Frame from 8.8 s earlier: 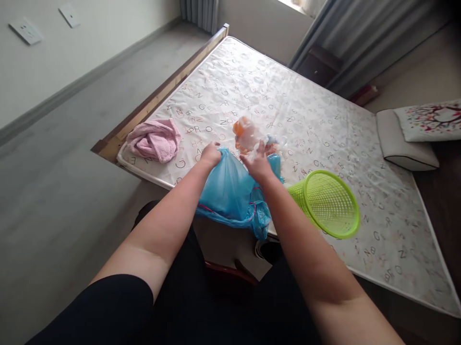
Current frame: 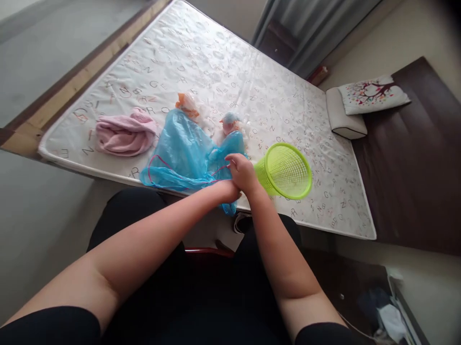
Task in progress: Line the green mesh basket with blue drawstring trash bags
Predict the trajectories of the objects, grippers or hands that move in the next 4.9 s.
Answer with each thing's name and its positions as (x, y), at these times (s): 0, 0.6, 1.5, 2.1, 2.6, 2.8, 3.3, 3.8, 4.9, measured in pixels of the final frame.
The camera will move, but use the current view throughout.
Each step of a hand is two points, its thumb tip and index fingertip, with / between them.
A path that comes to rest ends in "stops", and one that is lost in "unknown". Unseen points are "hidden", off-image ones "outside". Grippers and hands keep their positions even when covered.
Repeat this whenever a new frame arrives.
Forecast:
blue drawstring trash bag: (228, 165) (233, 166) (258, 187) (276, 227) (248, 231) (254, 237) (279, 253) (293, 258) (283, 256)
right hand: (231, 160)/(223, 159) (240, 185)/(238, 184) (282, 194)/(281, 180) (263, 255)/(262, 246) (282, 248)/(269, 245) (298, 253)/(287, 248) (298, 280)/(289, 262) (318, 235)/(310, 225) (340, 273)/(340, 244)

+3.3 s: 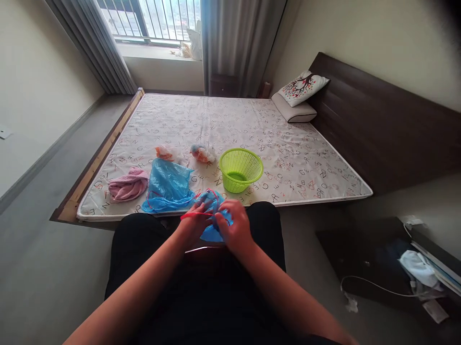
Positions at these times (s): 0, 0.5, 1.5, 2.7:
blue drawstring trash bag: (213, 213) (218, 211) (232, 220) (219, 214)
left hand: (208, 202)/(210, 196) (198, 237)/(208, 218) (218, 224)/(215, 218) (205, 212)/(196, 196)
right hand: (212, 217)/(215, 214) (237, 195)/(239, 193) (244, 209)/(247, 195) (233, 197)/(236, 193)

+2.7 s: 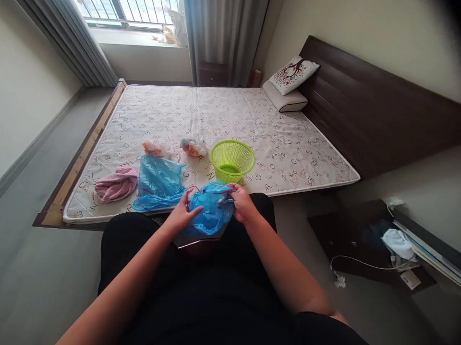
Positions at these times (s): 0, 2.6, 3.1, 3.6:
blue drawstring trash bag: (211, 208) (201, 162) (198, 169) (196, 175)
left hand: (198, 207)/(188, 191) (179, 156)/(184, 151) (175, 164)/(176, 161) (171, 167)/(174, 164)
right hand: (224, 190)/(227, 186) (228, 162)/(227, 159) (224, 158)/(228, 155) (216, 159)/(218, 161)

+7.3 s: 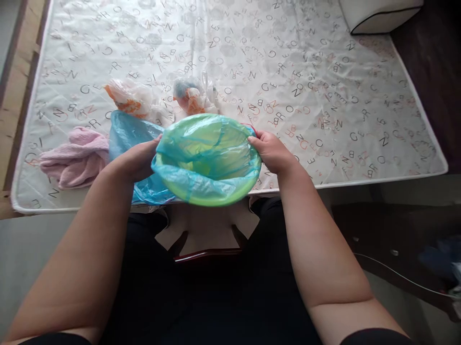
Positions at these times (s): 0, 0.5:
green mesh basket: (207, 161) (210, 135)
blue drawstring trash bag: (206, 159) (207, 135)
left hand: (169, 138)/(177, 144) (153, 127)/(153, 120)
right hand: (243, 138)/(241, 138) (254, 123)/(253, 133)

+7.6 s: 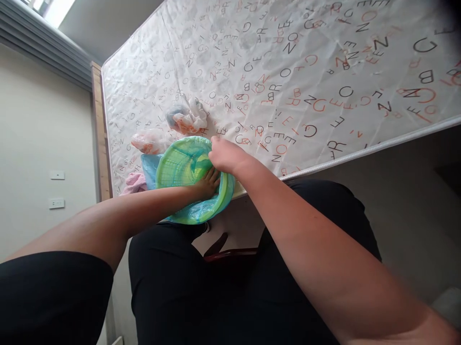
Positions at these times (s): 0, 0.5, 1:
left hand: (216, 193)/(221, 177) (214, 179)/(216, 169) (150, 176)/(141, 164)

